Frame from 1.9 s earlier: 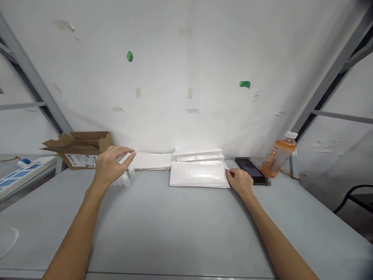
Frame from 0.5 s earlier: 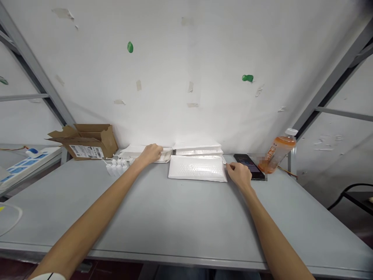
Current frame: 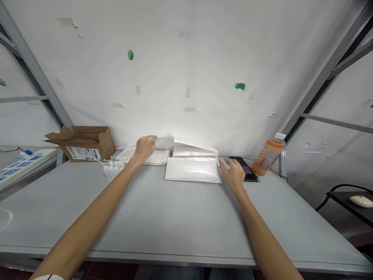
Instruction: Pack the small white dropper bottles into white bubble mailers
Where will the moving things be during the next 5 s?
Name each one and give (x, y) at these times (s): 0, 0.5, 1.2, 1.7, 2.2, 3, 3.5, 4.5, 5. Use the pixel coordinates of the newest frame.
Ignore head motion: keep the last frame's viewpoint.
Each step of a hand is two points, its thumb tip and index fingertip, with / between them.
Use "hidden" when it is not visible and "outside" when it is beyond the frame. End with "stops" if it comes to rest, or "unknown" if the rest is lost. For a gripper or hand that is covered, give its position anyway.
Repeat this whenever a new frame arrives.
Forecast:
white bubble mailer: (150, 146) (148, 142) (148, 154) (165, 184) (163, 187) (163, 198) (162, 199) (136, 206) (142, 204)
small white dropper bottle: hidden hidden hidden hidden hidden hidden hidden (121, 170) (144, 163)
left hand: (151, 141)/(157, 139) (153, 135)/(160, 131) (152, 158)/(164, 151) (181, 191)/(183, 186) (181, 195)/(183, 180) (167, 173)/(167, 178) (167, 186)/(164, 185) (126, 193)/(129, 193) (132, 190)/(131, 193)
right hand: (221, 160)/(222, 161) (192, 175)/(194, 163) (201, 171)/(196, 167) (202, 185)/(203, 162) (201, 178)/(203, 166) (202, 172)/(203, 166) (203, 170)/(202, 166) (120, 167)/(122, 166) (148, 158)/(147, 164)

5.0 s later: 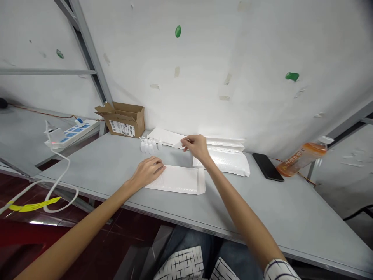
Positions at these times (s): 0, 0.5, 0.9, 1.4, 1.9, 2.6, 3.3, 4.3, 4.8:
white bubble mailer: (174, 179) (188, 179) (185, 178) (183, 176) stops
small white dropper bottle: (179, 145) (220, 172) (221, 175) (221, 177) (222, 179) (214, 179) hidden hidden hidden
left hand: (164, 166)/(162, 169) (202, 176)/(197, 172) (202, 185)/(197, 176) (201, 181)/(201, 181) (203, 177)/(202, 178) (203, 173)/(203, 172) stops
right hand: (182, 140)/(181, 145) (225, 168)/(225, 173) (224, 174)/(224, 175) (224, 178)/(224, 180) (225, 180)/(226, 182) (216, 179)/(216, 181) (210, 179)/(208, 183) (213, 182)/(210, 182) (208, 180)/(207, 183)

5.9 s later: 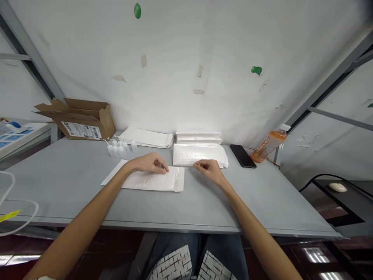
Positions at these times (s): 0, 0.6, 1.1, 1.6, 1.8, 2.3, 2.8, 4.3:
white bubble mailer: (146, 177) (142, 179) (142, 179) (143, 176) (143, 176) (163, 176) stops
small white dropper bottle: (133, 146) (133, 146) (158, 152) (189, 160) (190, 168) (195, 167) hidden hidden
left hand: (167, 174)/(168, 174) (124, 149)/(124, 156) (140, 144)/(140, 150) (174, 182)/(174, 177) (176, 178)/(174, 179) (192, 168)/(190, 168) (191, 169)/(189, 169) (191, 170)/(190, 172)
right hand: (194, 165)/(194, 169) (139, 139)/(140, 139) (138, 135)/(136, 138) (195, 151)/(195, 156) (198, 161)/(197, 165) (200, 164)/(198, 168) (191, 177)/(191, 178) (194, 189)/(191, 189)

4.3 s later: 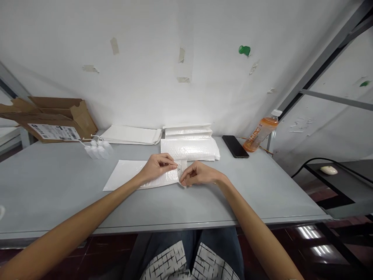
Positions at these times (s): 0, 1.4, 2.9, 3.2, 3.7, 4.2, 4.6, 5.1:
left hand: (178, 166)/(178, 168) (177, 164)/(177, 167) (171, 167)/(174, 168) (171, 168)/(174, 169) (171, 168)/(174, 169) (171, 168)/(173, 169) (171, 166)/(174, 168) (160, 158)/(154, 164)
right hand: (182, 185)/(179, 185) (179, 172)/(176, 176) (188, 165)/(188, 170) (184, 167)/(185, 171) (180, 166)/(188, 169) stops

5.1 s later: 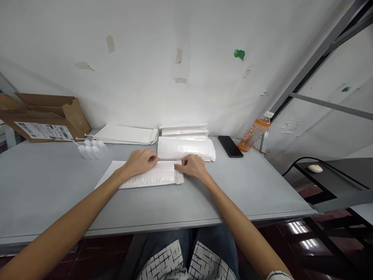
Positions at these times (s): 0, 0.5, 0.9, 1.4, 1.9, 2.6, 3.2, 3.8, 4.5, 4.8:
white bubble mailer: (142, 174) (145, 177) (146, 176) (145, 176) (145, 176) (145, 176) (145, 176) (144, 176) (149, 172) (151, 172)
left hand: (157, 157)/(151, 163) (160, 160)/(153, 165) (160, 158)/(151, 164) (160, 158)/(152, 165) (160, 159)/(153, 166) (162, 157)/(153, 166) (162, 157)/(153, 166) (162, 157)/(154, 168) (164, 154)/(162, 155) (173, 172)/(174, 171)
right hand: (177, 166)/(186, 169) (180, 167)/(183, 167) (177, 172)/(189, 171) (181, 186)/(188, 177) (179, 187)/(186, 176) (178, 181)/(186, 173) (177, 179)/(185, 175) (175, 173)/(181, 173) (181, 168)/(185, 169) (182, 161)/(185, 161)

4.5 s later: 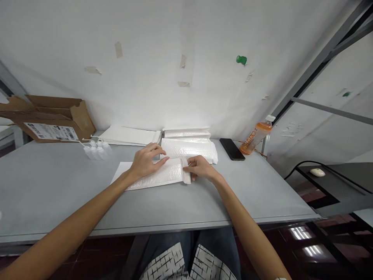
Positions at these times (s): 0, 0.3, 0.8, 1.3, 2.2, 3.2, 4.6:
white bubble mailer: (152, 173) (154, 173) (152, 173) (149, 170) (186, 143) (183, 146) (186, 145)
left hand: (167, 156)/(165, 157) (176, 174)/(177, 172) (173, 188)/(177, 172) (170, 164)/(173, 165) (168, 156)/(167, 142) (169, 159)/(169, 148) (142, 142)/(147, 140)
right hand: (184, 170)/(188, 171) (185, 163)/(187, 162) (187, 171)/(178, 168) (185, 173)/(177, 167) (210, 141)/(212, 134) (199, 140)/(201, 151) (213, 134)/(207, 144)

